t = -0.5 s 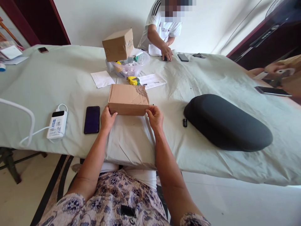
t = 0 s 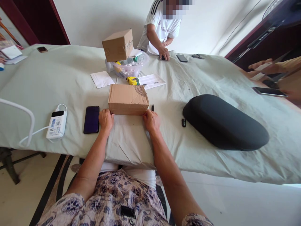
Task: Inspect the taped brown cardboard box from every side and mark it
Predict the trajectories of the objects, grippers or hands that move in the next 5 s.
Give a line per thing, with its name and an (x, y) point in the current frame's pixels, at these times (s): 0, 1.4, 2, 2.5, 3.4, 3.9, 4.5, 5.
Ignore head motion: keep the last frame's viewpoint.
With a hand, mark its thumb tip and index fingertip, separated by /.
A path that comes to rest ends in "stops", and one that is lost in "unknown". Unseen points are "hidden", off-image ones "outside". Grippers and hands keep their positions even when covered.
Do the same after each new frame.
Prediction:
taped brown cardboard box with black scribbles: (128, 99) (130, 101) (130, 100) (131, 99) (131, 98) (132, 100) (126, 94) (129, 93)
left hand: (113, 115)/(111, 114) (110, 108)/(108, 104) (113, 109)/(110, 108) (117, 115)/(111, 111) (113, 113)/(109, 105) (112, 114)/(112, 111) (109, 110)/(108, 102) (120, 111)/(121, 104)
right hand: (144, 116)/(145, 116) (150, 108)/(153, 109) (141, 115)/(145, 114) (139, 116)/(144, 114) (144, 114)/(144, 108) (147, 108)/(148, 117) (138, 111)/(137, 115) (152, 111)/(159, 104)

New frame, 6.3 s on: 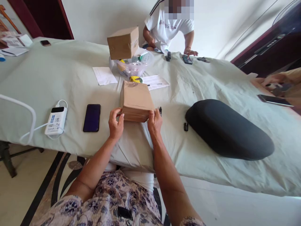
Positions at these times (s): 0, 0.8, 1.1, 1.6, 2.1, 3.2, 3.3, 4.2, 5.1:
taped brown cardboard box with black scribbles: (136, 101) (132, 103) (132, 102) (127, 102) (126, 102) (135, 96) (135, 97) (147, 101) (131, 95)
left hand: (122, 114)/(122, 110) (124, 113)/(118, 114) (130, 115)/(118, 115) unknown
right hand: (151, 109)/(152, 117) (135, 115)/(145, 110) (135, 114)/(146, 109) (138, 114)/(139, 113) (132, 120)/(137, 122) (145, 113)/(145, 121) (143, 114)/(144, 121) (173, 111)/(160, 107) (147, 109)/(147, 104)

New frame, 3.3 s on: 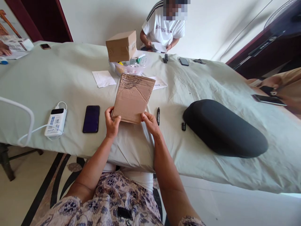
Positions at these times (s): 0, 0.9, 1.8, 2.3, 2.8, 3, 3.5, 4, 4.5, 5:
taped brown cardboard box with black scribbles: (134, 99) (145, 102) (130, 96) (130, 100) (127, 102) (126, 101) (127, 102) (126, 102) (127, 100) (131, 100)
left hand: (120, 114)/(113, 108) (123, 117)/(123, 108) (121, 113)/(118, 108) (135, 126)/(137, 119) (124, 116)/(115, 107) (137, 117)/(133, 108) (136, 109)/(129, 103) (114, 105)/(105, 98) (114, 109)/(108, 105) (127, 112)/(109, 102)
right hand: (142, 115)/(143, 122) (170, 111)/(158, 108) (145, 110)/(146, 105) (132, 116)/(144, 103) (137, 116)/(141, 106) (138, 116)/(141, 106) (137, 116)/(140, 106) (139, 115)/(143, 104) (140, 115)/(141, 110) (134, 114)/(148, 107)

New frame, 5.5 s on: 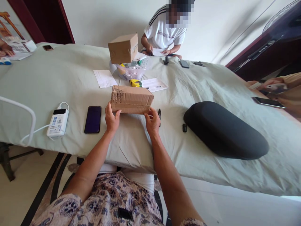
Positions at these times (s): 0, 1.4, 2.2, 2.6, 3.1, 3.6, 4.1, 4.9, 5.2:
black marker pen: (159, 116) (159, 114) (165, 108) (145, 114) (134, 123) (129, 122) (162, 112) hidden hidden
left hand: (120, 109)/(110, 102) (120, 110)/(120, 103) (120, 111)/(121, 103) (122, 110)/(121, 103) (120, 113)/(120, 102) (110, 111)/(106, 102) (114, 108)/(112, 104) (124, 110)/(115, 100) (126, 109)/(122, 101)
right hand: (145, 114)/(147, 107) (157, 116)/(154, 112) (155, 110)/(167, 104) (143, 118)/(144, 109) (131, 122)/(127, 119) (125, 122)/(123, 119) (156, 111)/(159, 106) (145, 116)/(155, 108) (139, 114)/(156, 101)

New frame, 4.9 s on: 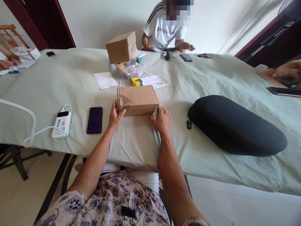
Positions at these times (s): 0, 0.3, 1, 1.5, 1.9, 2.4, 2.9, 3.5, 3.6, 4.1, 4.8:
smartphone with dark purple screen: (95, 120) (95, 120) (95, 120) (95, 120) (95, 120) (96, 120) (100, 120) (107, 120) (114, 119) (119, 119) (92, 120)
left hand: (125, 109)/(116, 100) (126, 108)/(122, 101) (122, 108)/(118, 102) (121, 109)/(118, 105) (105, 109)/(99, 102) (90, 119)/(89, 119) (93, 117)/(94, 117) (99, 120)/(97, 119) (105, 119)/(104, 119) (111, 119)/(110, 119) (86, 117)/(84, 118)
right hand: (147, 115)/(156, 105) (140, 113)/(156, 98) (145, 110)/(151, 103) (150, 110)/(154, 102) (160, 108)/(161, 103) (159, 108)/(159, 104) (163, 109)/(162, 105) (124, 141)/(118, 126) (125, 145)/(117, 130) (122, 139)/(122, 135) (129, 126)/(126, 123)

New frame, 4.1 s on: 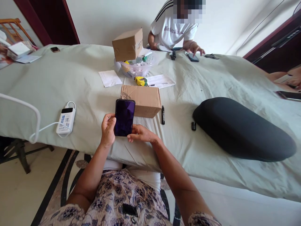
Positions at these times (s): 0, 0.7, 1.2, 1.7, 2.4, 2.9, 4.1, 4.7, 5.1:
taped brown cardboard box with black scribbles: (141, 101) (141, 101) (141, 101) (141, 101) (133, 101) (136, 100) (135, 98) (136, 96) (141, 97)
smartphone with dark purple screen: (124, 117) (96, 117) stops
left hand: (116, 117)/(115, 117) (90, 114)/(88, 115) (104, 108)/(98, 100) (139, 107)/(128, 101) (125, 104)/(125, 99) (138, 116)/(130, 101) (125, 108)/(123, 99) (115, 103)/(120, 102) (120, 105)/(123, 104)
right hand: (127, 137)/(126, 134) (134, 125)/(131, 122) (172, 106)/(170, 105) (145, 111)/(156, 108) (141, 116)/(139, 113) (138, 115)/(140, 110) (152, 108)/(150, 107) (145, 114)/(146, 105) (144, 112)/(148, 106)

